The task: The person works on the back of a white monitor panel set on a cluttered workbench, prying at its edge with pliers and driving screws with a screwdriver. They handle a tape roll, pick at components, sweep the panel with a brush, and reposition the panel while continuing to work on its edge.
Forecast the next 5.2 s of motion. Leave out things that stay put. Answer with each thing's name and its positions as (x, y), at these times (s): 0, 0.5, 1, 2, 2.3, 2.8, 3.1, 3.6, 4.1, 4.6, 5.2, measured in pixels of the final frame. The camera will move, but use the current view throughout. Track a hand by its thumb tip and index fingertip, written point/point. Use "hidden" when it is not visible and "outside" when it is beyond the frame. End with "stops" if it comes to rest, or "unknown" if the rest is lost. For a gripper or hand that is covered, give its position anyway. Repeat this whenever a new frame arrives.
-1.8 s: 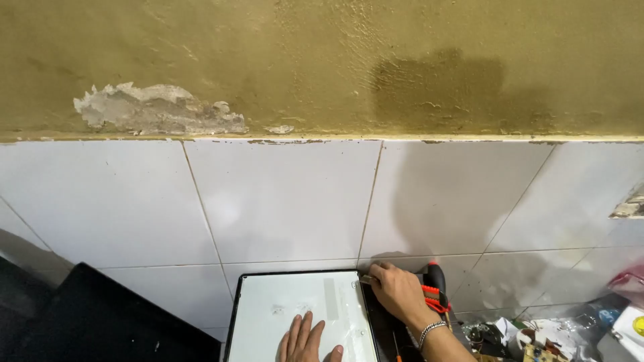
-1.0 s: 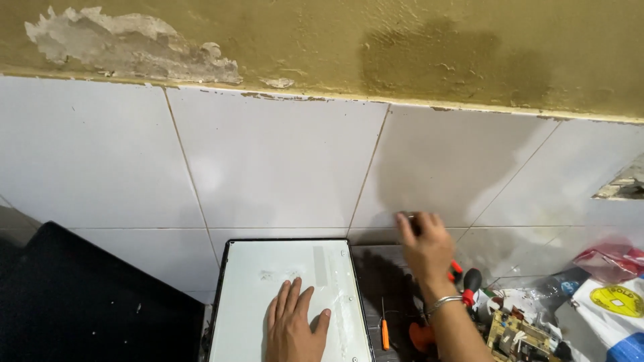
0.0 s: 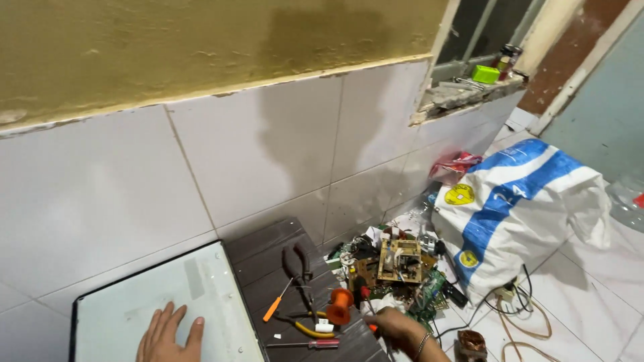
red and black handled tool: (373, 326) (379, 332) (386, 339) (368, 317) (362, 322) outside outside outside outside outside outside
long screwdriver with black and red handle: (368, 307) (352, 300) (338, 280) (312, 295) stops
orange solder spool: (340, 307) (376, 358) (319, 358) (289, 305) (295, 304) stops
left hand: (202, 314)/(185, 307) (189, 321)/(177, 312) outside/(307, 330) (289, 317)/(280, 306) (293, 326)/(287, 294) outside outside stops
right hand: (362, 318)/(368, 333) (358, 330)/(354, 323) (350, 313)/(340, 300) (380, 311)/(380, 314) (371, 319)/(381, 314) (386, 343)/(384, 338) outside outside outside outside outside

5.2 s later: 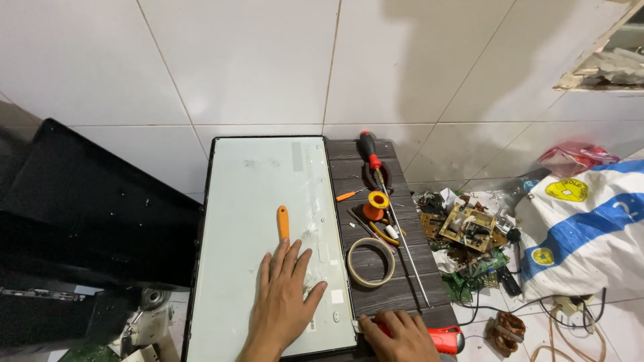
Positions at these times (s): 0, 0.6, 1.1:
right hand: (368, 333)/(363, 315) (367, 336)/(359, 311) (355, 349)/(351, 311)

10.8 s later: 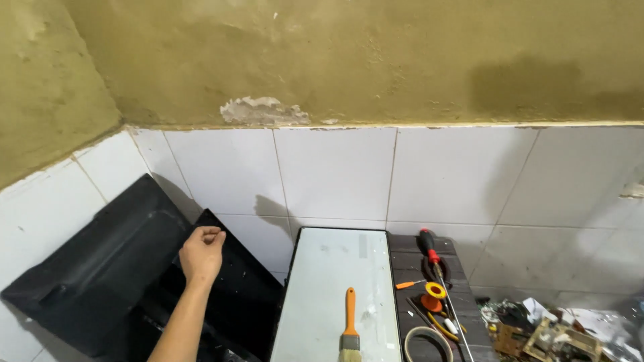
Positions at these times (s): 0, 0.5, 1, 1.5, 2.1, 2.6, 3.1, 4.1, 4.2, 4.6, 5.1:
left hand: (222, 233)/(221, 235) (255, 257)/(247, 255) (248, 262)/(241, 259) (242, 257)/(239, 257) (377, 339)/(357, 310) stops

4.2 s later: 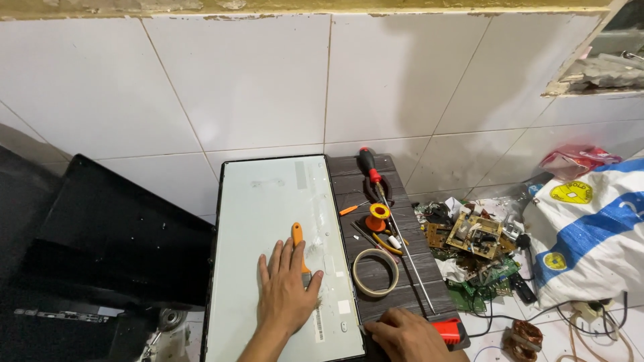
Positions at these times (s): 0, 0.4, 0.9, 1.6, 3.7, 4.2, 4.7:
left hand: (320, 272)/(301, 242) (320, 272)/(302, 243) (320, 271)/(302, 242) (322, 271)/(305, 243) (193, 246)/(158, 226) unknown
right hand: (373, 335)/(366, 324) (373, 337)/(363, 317) (365, 341)/(358, 321) (369, 319)/(356, 298) unknown

